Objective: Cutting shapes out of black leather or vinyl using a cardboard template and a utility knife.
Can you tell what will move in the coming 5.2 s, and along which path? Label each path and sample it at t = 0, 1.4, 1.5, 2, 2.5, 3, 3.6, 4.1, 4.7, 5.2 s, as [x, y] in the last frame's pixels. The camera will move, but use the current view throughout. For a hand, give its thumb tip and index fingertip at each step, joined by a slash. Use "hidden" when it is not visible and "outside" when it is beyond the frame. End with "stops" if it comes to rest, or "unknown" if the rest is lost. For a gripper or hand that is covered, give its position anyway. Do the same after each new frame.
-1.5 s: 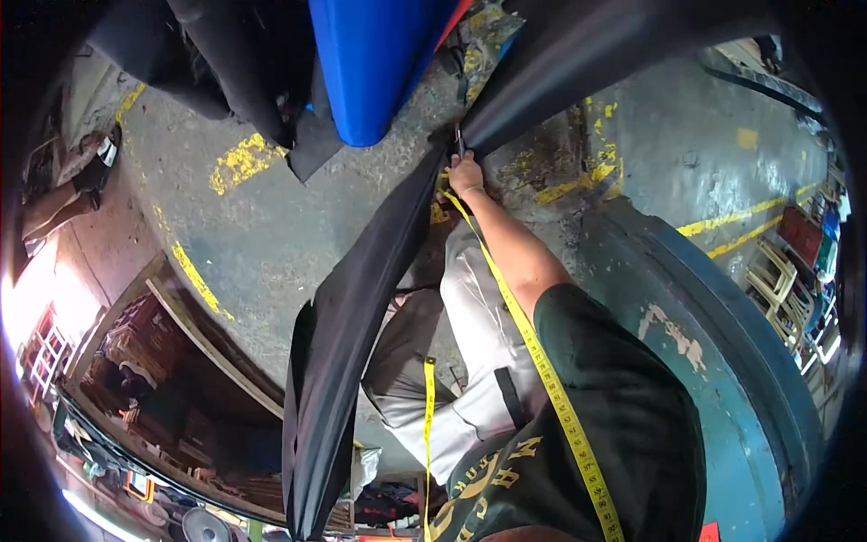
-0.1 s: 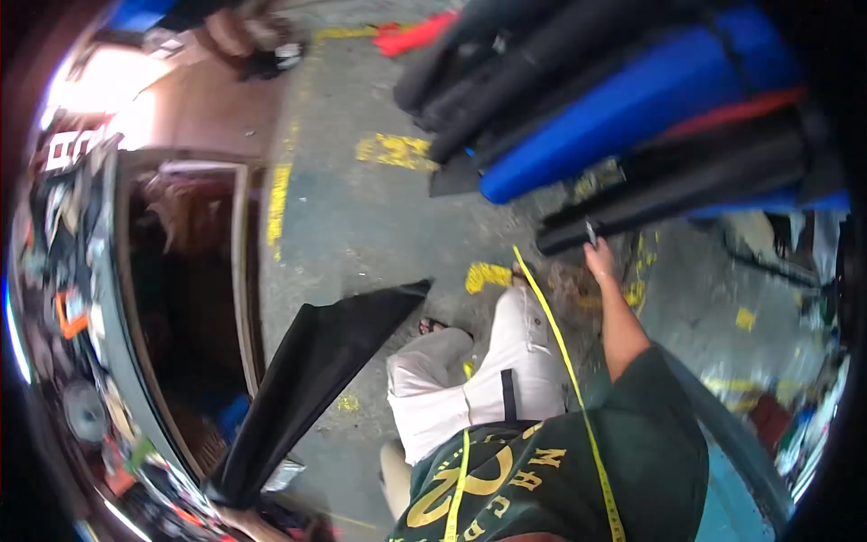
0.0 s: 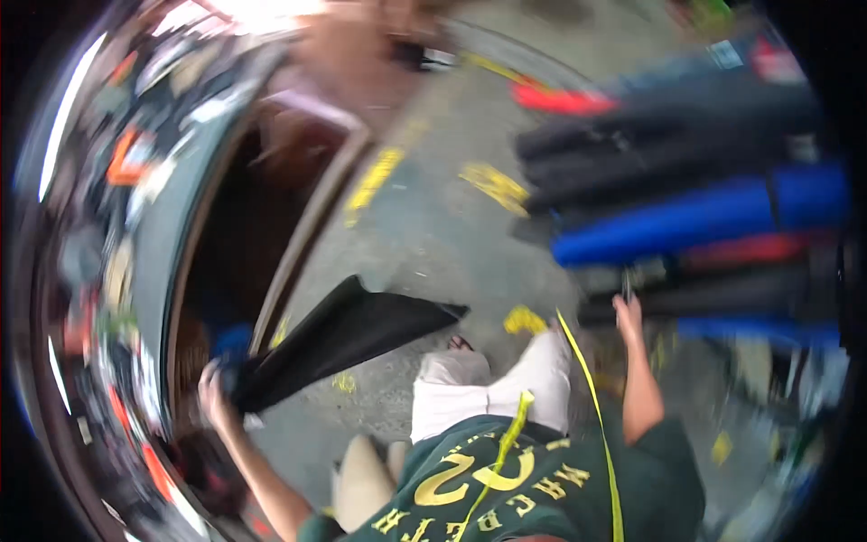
large black vinyl sheet: [345, 336] [188, 298] [184, 304] [168, 285] [175, 270] [170, 274] [180, 272] [196, 267] [202, 266] [191, 268]
utility knife: [627, 289] [186, 202] [176, 206] [165, 211] [161, 211] [158, 264] [160, 251] [155, 219] stops
long cardboard template: hidden [165, 177] [165, 177] [165, 177] [165, 177] [165, 177] [165, 177] [177, 168] [192, 147] [170, 150]
black fabric offcut: hidden [169, 136] [169, 136] [169, 136] [169, 136] [169, 136] [169, 136] [169, 136] [161, 126] [138, 163]
left hand: [225, 375]/[222, 363] [172, 351]/[172, 351] [171, 351]/[171, 352] [146, 323]/[147, 322] [169, 301]/[161, 312] [165, 291]/[155, 301] [174, 305]/[164, 308] [172, 316]/[165, 323] [174, 317]/[166, 324] [167, 313]/[163, 318]
right hand: [620, 294]/[622, 295] [206, 193]/[206, 187] [192, 201]/[196, 192] [176, 210]/[182, 198] [173, 208]/[176, 200] [174, 260]/[170, 255] [173, 258]/[174, 245] [169, 182]/[172, 177] [179, 104]/[184, 97] [165, 141]/[169, 143]

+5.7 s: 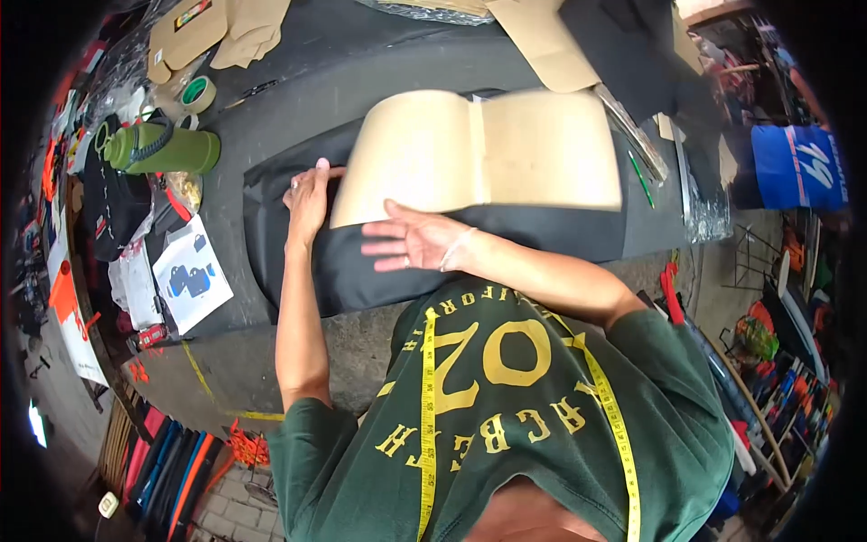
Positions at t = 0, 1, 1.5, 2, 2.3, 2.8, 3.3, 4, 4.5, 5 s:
utility knife: [543, 111] [578, 102] [643, 144] [553, 158] [401, 158] [407, 155] [398, 156] [518, 212] [498, 195] [453, 184]
long cardboard template: [477, 152] [420, 179] [402, 178] [400, 182] [402, 176] [396, 178] [403, 171] [418, 159] stops
plastic-wrapped metal bar weight: [637, 138] [637, 138] [622, 119] [489, 139] [374, 159] [372, 158] [362, 158] [381, 151] [407, 143] [384, 155]
left hand: [334, 169]/[330, 165] [328, 187]/[292, 164] [311, 195]/[272, 174] [313, 198]/[271, 178] [314, 192]/[273, 173] [313, 190]/[272, 170] [317, 188]/[279, 168] [321, 183]/[310, 165] [386, 147]/[377, 121] [344, 10]/[299, 3]
right hand: [394, 203]/[374, 219] [580, 112]/[587, 99] [640, 151]/[652, 141] [549, 173]/[552, 142] [414, 172]/[413, 144] [417, 166]/[413, 141] [406, 168]/[398, 146] [506, 222]/[514, 210] [506, 212]/[504, 192] [481, 193]/[470, 178]

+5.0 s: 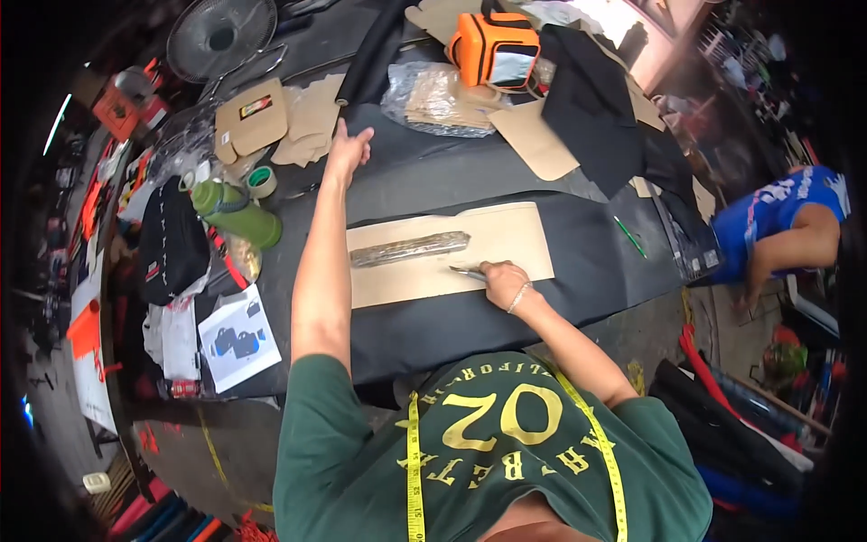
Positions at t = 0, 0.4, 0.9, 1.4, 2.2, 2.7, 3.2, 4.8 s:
utility knife: [471, 274] [449, 275] [476, 278] [470, 284] [398, 303] [343, 307] [340, 307] [461, 294]
left hand: [377, 131]/[341, 122] [308, 133]/[315, 133] [393, 187]/[393, 197] [400, 262]/[394, 239] [333, 313]/[328, 296] [332, 317]/[333, 298] [331, 316]/[333, 297] [366, 307]/[355, 292]
right hand: [496, 283]/[486, 272] [488, 291]/[485, 283] [503, 286]/[494, 274] [497, 287]/[489, 281] [414, 304]/[392, 289] [357, 303]/[338, 301] [355, 301]/[340, 299] [477, 291]/[458, 291]

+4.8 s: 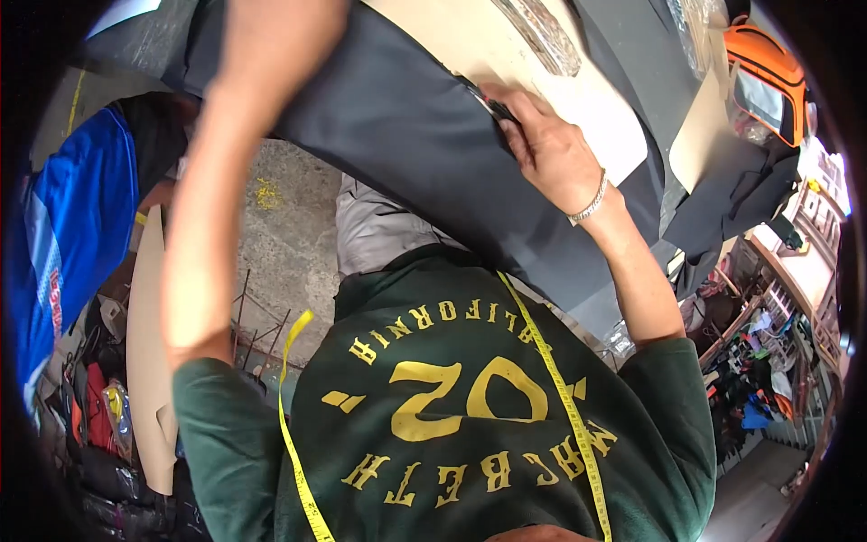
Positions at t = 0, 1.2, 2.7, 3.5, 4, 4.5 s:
utility knife: [490, 103] [518, 172] [518, 134] [514, 106] [493, 132] [462, 170]
left hand: outside [376, 78]/[364, 5] [492, 140]/[525, 107] [482, 124]/[517, 97] [484, 138]/[520, 110] [455, 166]/[517, 116]
right hand: [513, 125]/[493, 97] [533, 189]/[520, 164] [508, 154]/[534, 137] [506, 126]/[525, 111] [483, 151]/[504, 130] [451, 192]/[472, 172]

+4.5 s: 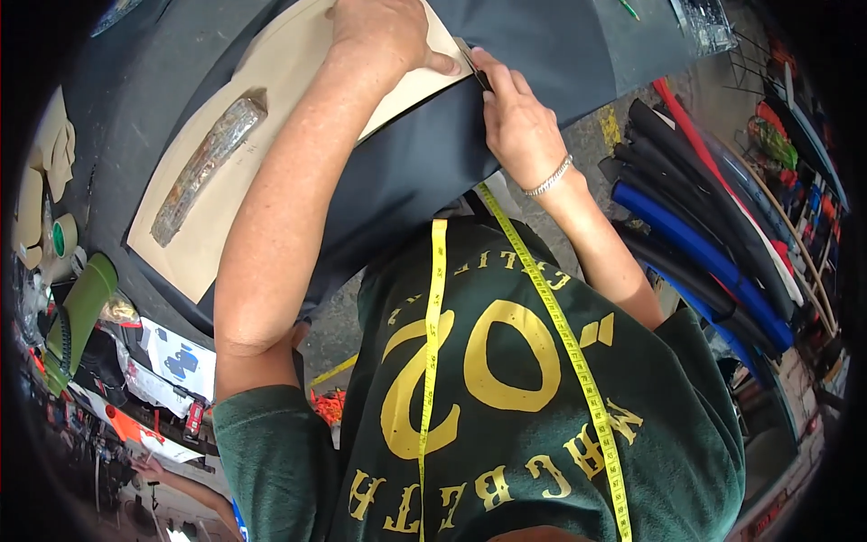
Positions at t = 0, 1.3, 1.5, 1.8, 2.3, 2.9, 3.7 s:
utility knife: [475, 68] [175, 181] [151, 206] [138, 227] [138, 231] [138, 226] [160, 174]
left hand: [464, 75]/outside [162, 256]/[154, 247] [162, 245]/[155, 239] [163, 230]/[151, 236] [158, 227]/[146, 238] [153, 232]/[141, 241] [153, 220]/[135, 236]
right hand: [499, 99]/[487, 57] [183, 180]/[180, 159] [158, 201]/[152, 183] [140, 216]/[127, 220] [140, 215]/[131, 224] [143, 210]/[133, 222] [168, 159]/[151, 176]

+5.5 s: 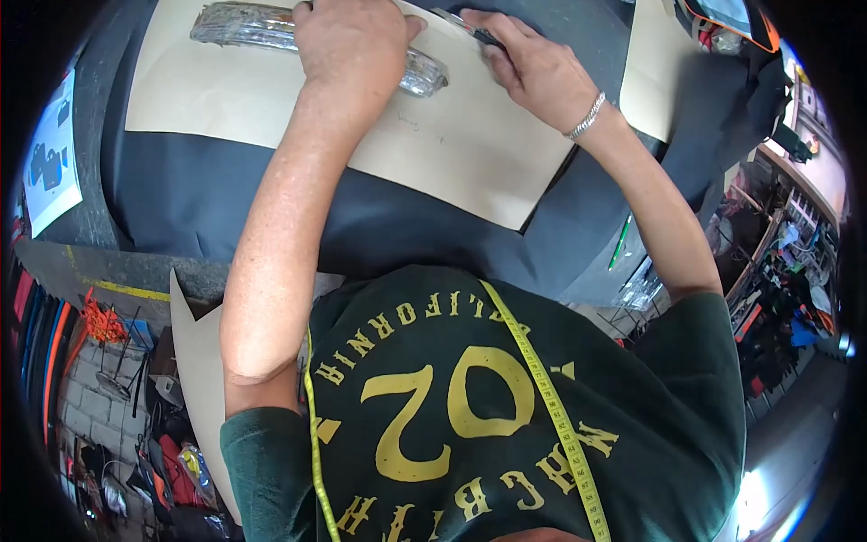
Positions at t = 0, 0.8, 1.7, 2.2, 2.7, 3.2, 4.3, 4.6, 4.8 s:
large black vinyl sheet: [379, 224] [379, 224] [379, 224] [379, 224] [379, 224] [379, 224] [523, 213] [481, 219] [450, 216]
utility knife: [477, 33] [523, 64] [555, 86] [589, 118] [605, 142] [560, 143] [503, 58] outside outside
long cardboard template: [373, 122] [373, 122] [373, 122] [373, 122] [373, 122] [370, 72] [545, 93] [538, 112] [515, 122]
left hand: [419, 22]/outside [474, 46]/outside [533, 101]/[493, 20] [590, 144]/[518, 32] [587, 142]/[514, 31] [540, 80]/[513, 25] outside outside outside
right hand: [495, 48]/[480, 21] [541, 79]/[526, 49] [567, 104]/[557, 77] [599, 137]/[593, 111] [615, 160]/[611, 134] [538, 149]/[576, 115] [478, 97]/[532, 53] outside outside

